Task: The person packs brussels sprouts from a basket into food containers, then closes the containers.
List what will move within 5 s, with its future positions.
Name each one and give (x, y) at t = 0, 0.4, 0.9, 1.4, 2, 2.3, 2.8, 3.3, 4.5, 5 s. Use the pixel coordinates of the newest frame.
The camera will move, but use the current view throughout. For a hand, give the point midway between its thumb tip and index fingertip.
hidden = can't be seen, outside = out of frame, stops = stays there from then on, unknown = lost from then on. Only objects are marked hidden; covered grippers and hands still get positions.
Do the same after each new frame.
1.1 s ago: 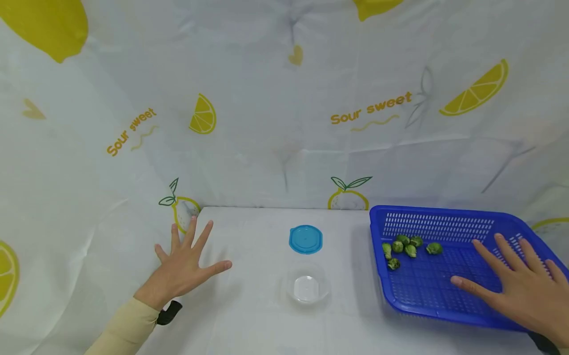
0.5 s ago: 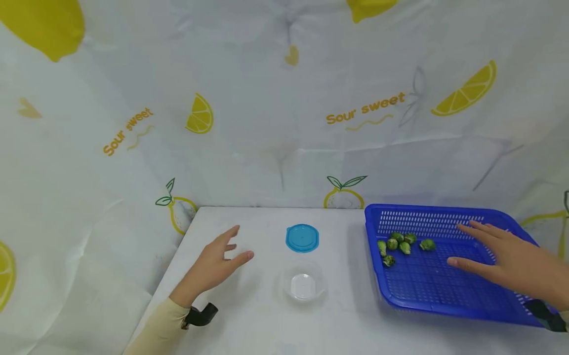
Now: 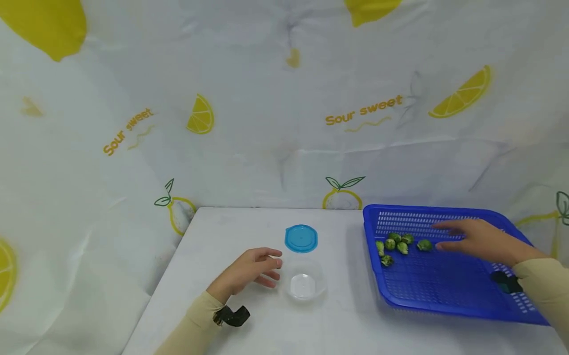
brussels sprout: (424, 246) (424, 246) (422, 244) (423, 243) (424, 244) (417, 241) (380, 234) (316, 253) (294, 270) (292, 276)
left hand: (287, 258) (291, 265) stops
right hand: (443, 239) (442, 241) (432, 243) (433, 244) (434, 244) (426, 243) (386, 237) (322, 255) (299, 274) (299, 276)

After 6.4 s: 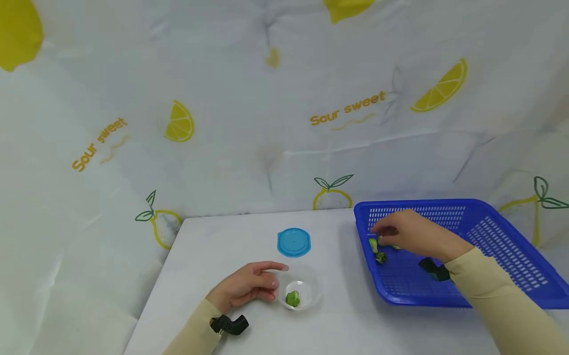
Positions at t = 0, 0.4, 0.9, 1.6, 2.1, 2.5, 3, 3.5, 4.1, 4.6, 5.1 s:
brussels sprout: hidden (399, 233) (399, 233) (399, 234) (398, 234) (399, 234) (408, 232) (390, 226) (327, 236) (299, 260) (288, 270)
right hand: (382, 242) (411, 232) (414, 233) (410, 235) (408, 236) (409, 236) (417, 232) (396, 228) (334, 237) (305, 262) (293, 272)

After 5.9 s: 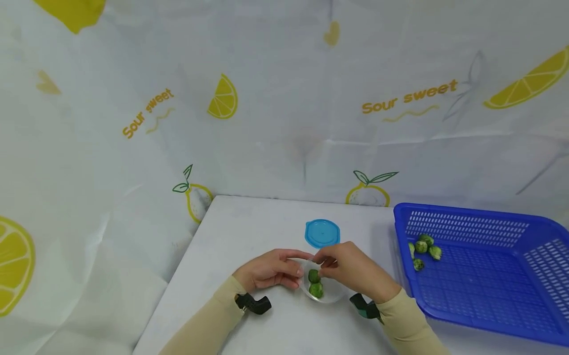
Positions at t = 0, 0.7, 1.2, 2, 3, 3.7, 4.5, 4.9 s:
brussels sprout: (435, 252) (435, 252) (435, 252) (435, 252) (434, 252) (443, 253) (409, 242) (354, 249)
right hand: (323, 271) (338, 267) (421, 249) (451, 252) (444, 254) (452, 253) (414, 244) (361, 250)

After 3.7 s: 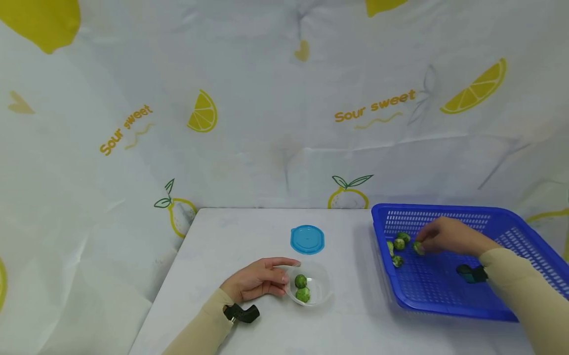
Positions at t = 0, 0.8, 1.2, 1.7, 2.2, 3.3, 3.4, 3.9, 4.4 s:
brussels sprout: (419, 248) (386, 239) (337, 249) (314, 271) (312, 280) (318, 294) stops
right hand: (427, 247) (391, 241) (343, 250) (320, 273) (318, 281) (319, 287) (318, 287) (337, 275) (395, 246)

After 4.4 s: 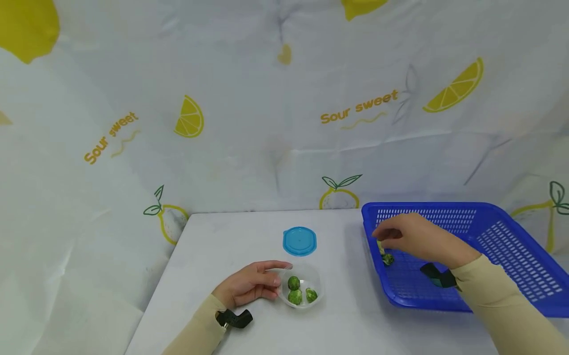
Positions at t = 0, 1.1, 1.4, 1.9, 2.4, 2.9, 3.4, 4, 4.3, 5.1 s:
brussels sprout: (391, 235) (391, 235) (392, 236) (392, 236) (392, 235) (403, 235) (402, 234) (375, 230) (351, 232) (306, 254)
right hand: (383, 245) (405, 235) (404, 236) (403, 237) (402, 237) (412, 234) (411, 234) (381, 230) (359, 232) (313, 254)

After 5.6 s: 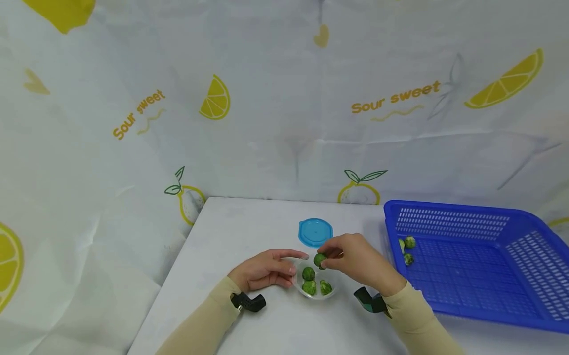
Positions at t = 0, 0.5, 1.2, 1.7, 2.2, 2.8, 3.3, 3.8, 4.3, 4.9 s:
brussels sprout: (320, 260) (319, 265) (320, 265) (320, 266) (322, 274) stops
right hand: (326, 262) (326, 268) (328, 268) (326, 269) (328, 267) (364, 255) (418, 236) (423, 239) (419, 242) (417, 243)

